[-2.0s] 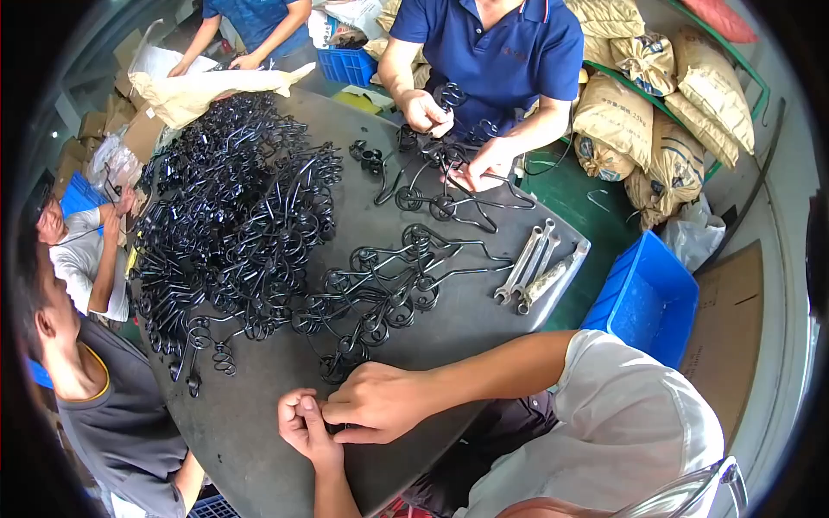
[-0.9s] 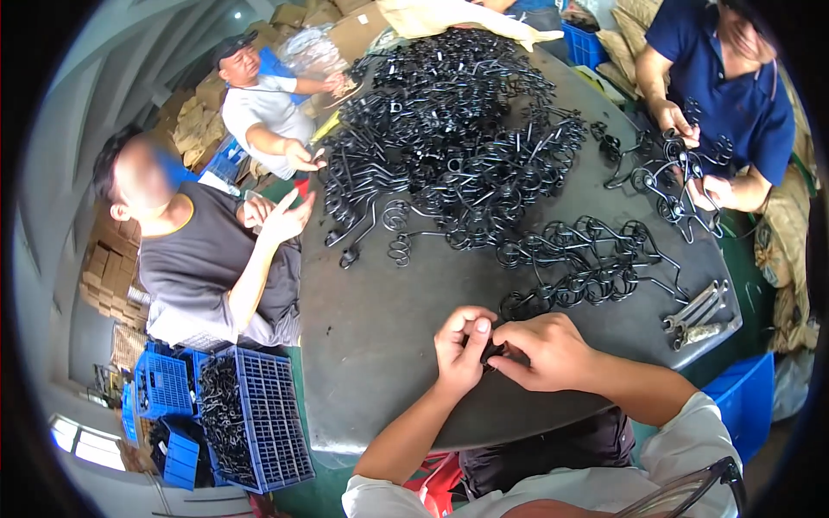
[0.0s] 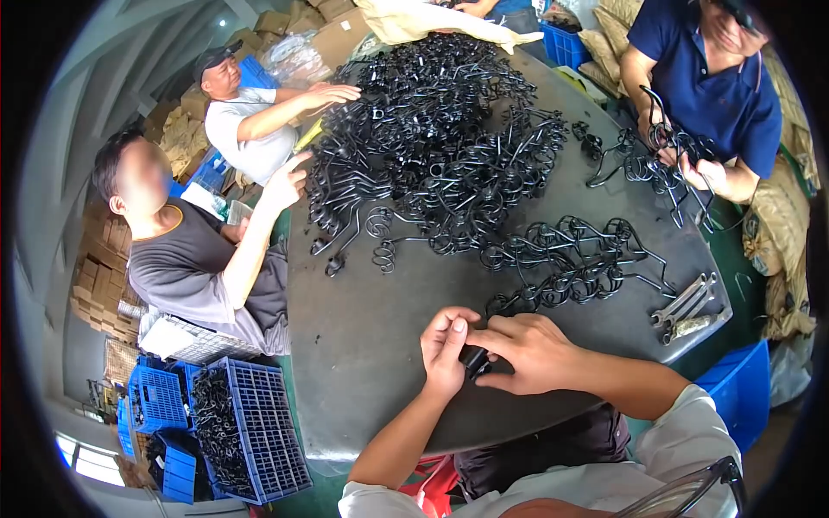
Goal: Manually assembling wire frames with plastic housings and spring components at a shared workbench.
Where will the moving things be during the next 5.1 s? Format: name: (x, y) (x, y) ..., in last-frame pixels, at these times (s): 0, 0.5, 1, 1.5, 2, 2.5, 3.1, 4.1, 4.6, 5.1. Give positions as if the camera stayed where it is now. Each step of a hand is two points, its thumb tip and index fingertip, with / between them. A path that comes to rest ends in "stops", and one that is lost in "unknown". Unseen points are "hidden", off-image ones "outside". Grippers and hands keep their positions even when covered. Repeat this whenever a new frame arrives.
black metal clamp with bolt: (475, 360) (469, 353) (458, 350) (468, 337) (476, 328) (468, 332) (469, 335) (483, 340) (471, 339) (476, 335)
left hand: (461, 319)/(475, 318) (452, 316)/(474, 315) (438, 305)/(462, 309) (434, 311)/(469, 311) (446, 327)/(472, 300) (450, 326)/(458, 304) (450, 324)/(465, 314) (469, 322)/(485, 317) (454, 317)/(474, 312) (460, 317)/(477, 313)
right hand: (487, 378)/(472, 339) (484, 365)/(480, 340) (484, 374)/(479, 350) (487, 362)/(484, 337) (493, 336)/(517, 335) (484, 342)/(497, 332) (480, 352)/(507, 349) (490, 355)/(508, 349) (494, 349)/(483, 338) (491, 352)/(498, 340)

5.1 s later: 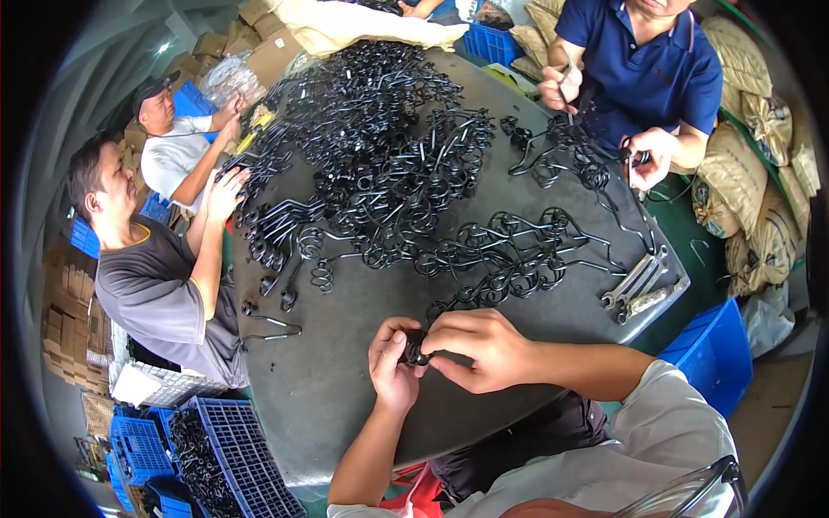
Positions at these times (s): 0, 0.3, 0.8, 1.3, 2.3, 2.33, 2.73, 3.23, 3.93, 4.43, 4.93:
black metal clamp with bolt: (414, 347) (411, 350) (418, 343) (423, 340) (415, 368) (414, 366) (408, 367) (409, 365) (419, 360) (416, 359) (407, 357)
left hand: (396, 331)/(414, 324) (394, 337)/(410, 327) (395, 328)/(412, 321) (402, 327)/(415, 321) (397, 358)/(414, 339) (396, 358)/(412, 340) (382, 362)/(397, 346) (389, 359)/(403, 344) (399, 350)/(417, 332) (398, 350)/(415, 334) (385, 348)/(403, 331)
right hand: (432, 362)/(436, 350) (426, 364)/(438, 353) (435, 353)/(437, 343) (436, 350)/(449, 345) (428, 385)/(438, 371) (428, 385)/(437, 371) (425, 390)/(438, 373) (428, 387)/(434, 372) (435, 376)/(438, 366) (434, 374)/(436, 366) (431, 369)/(426, 362)

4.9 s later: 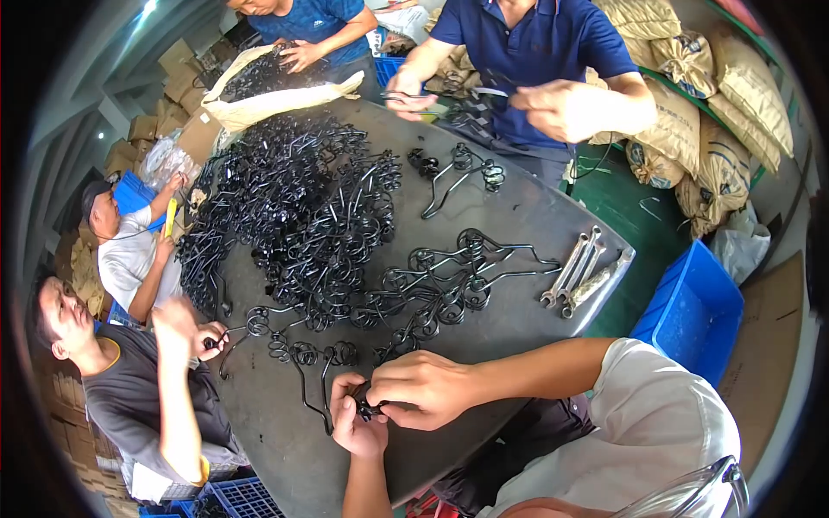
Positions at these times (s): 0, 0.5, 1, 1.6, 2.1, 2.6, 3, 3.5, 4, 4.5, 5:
black metal clamp with bolt: (365, 401) (362, 403) (366, 399) (372, 397) (372, 400) (376, 396) (381, 381) (373, 385) (379, 368) stops
left hand: (345, 398)/(359, 379) (340, 399)/(356, 380) (343, 401)/(360, 382) (352, 397)/(369, 374) (351, 397)/(367, 374) (353, 395)/(366, 370) (358, 397)/(366, 359) (364, 401)/(349, 362) (381, 394)/(359, 365) (369, 393)/(362, 366) (329, 383)/(297, 373)
right hand: (389, 408)/(380, 403) (385, 412)/(377, 405) (384, 415)/(380, 406) (398, 406)/(382, 401) (392, 408)/(386, 400) (392, 409)/(376, 385) (388, 398)/(371, 365) (384, 397)/(368, 368) (391, 374)/(381, 346) (396, 380)/(385, 346) (392, 384)/(385, 351)

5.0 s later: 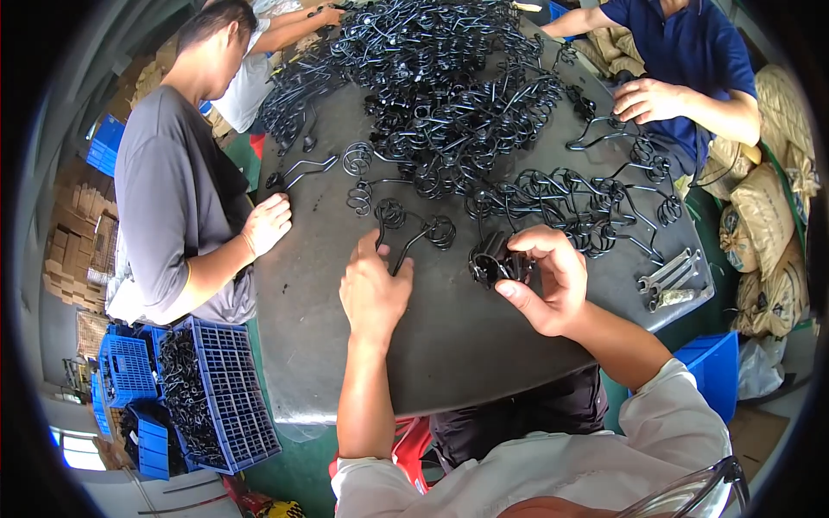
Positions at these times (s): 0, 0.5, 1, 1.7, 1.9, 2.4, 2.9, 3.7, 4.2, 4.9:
black metal clamp with bolt: (500, 267) (508, 256) (493, 251) (488, 265) (506, 271) (513, 268) (513, 315) (498, 222) (482, 231) (469, 314)
black wire frame with two coil springs: (404, 246) (383, 300) (385, 298) (367, 280) (380, 280) (385, 276) (411, 271) (391, 294) (382, 294) (372, 264)
left hand: (401, 259)/(371, 234) (347, 250)/(325, 250) (387, 250)/(365, 284) (314, 244)/(348, 249) (330, 240)/(363, 252) (349, 244)/(360, 249) (393, 251)/(385, 243) (339, 260)/(367, 238) (326, 268)/(356, 241) (305, 248)/(338, 226)
right hand: (498, 286)/(516, 247) (508, 268)/(527, 232) (509, 251)/(511, 228) (500, 252)/(486, 244) (514, 243)/(494, 248) (526, 239)/(497, 243) (506, 281)/(454, 252) (539, 222)/(492, 198) (513, 229)/(484, 215) (472, 312)/(452, 308)

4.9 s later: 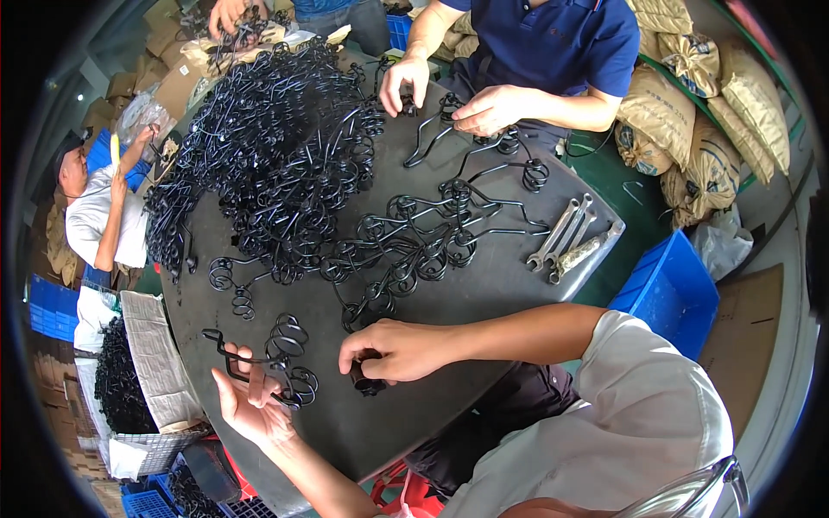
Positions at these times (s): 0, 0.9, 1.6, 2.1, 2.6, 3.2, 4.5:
black metal clamp with bolt: (368, 372) (365, 371) (365, 372) (348, 351) (351, 316) (344, 330) (348, 341)
black wire frame with two coil springs: (269, 363) (272, 357) (276, 363) (290, 364) (294, 354) (258, 356) (258, 356)
left hand: (212, 371)/(228, 342) (212, 371)/(235, 342) (220, 365)/(238, 342) (248, 346)/(262, 335) (272, 338)/(272, 349) (353, 361)/(324, 327) (328, 348)/(337, 341)
right hand: (368, 370)/(352, 373) (381, 384)/(358, 359) (382, 378)/(354, 358) (356, 365)/(336, 341) (351, 329)/(326, 297) (345, 337)/(324, 313) (352, 356)/(327, 319)

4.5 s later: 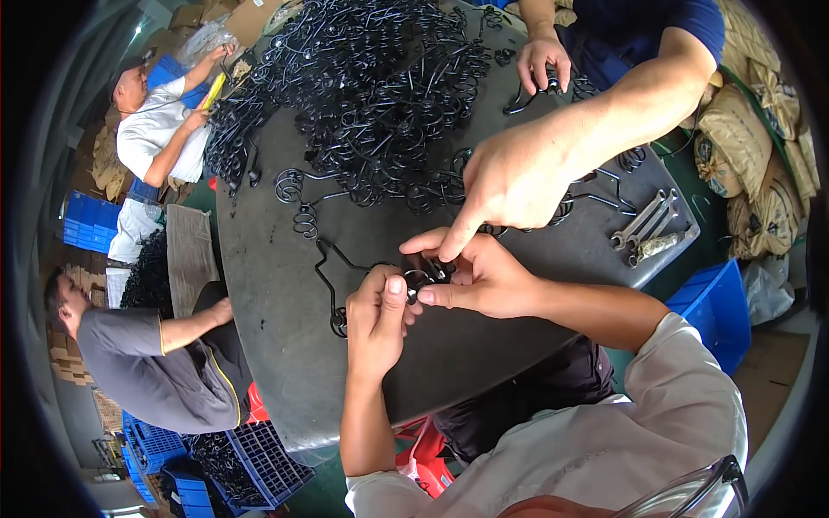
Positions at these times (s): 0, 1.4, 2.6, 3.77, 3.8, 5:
black metal clamp with bolt: (422, 276) (392, 275) (405, 284) (380, 275) (380, 273) (348, 266)
small black nut: hidden (421, 265) (473, 319) hidden hidden hidden
left hand: (401, 279)/(407, 276) (401, 293)/(377, 261) (413, 300)/(387, 267) (394, 292)/(367, 260) (394, 292)/(368, 261) (359, 283)/(335, 256)
right hand: (425, 293)/(405, 249) (434, 275)/(423, 250) (432, 260)/(445, 280) (508, 300)/(502, 291) (504, 299)/(498, 288) (452, 322)/(422, 295)

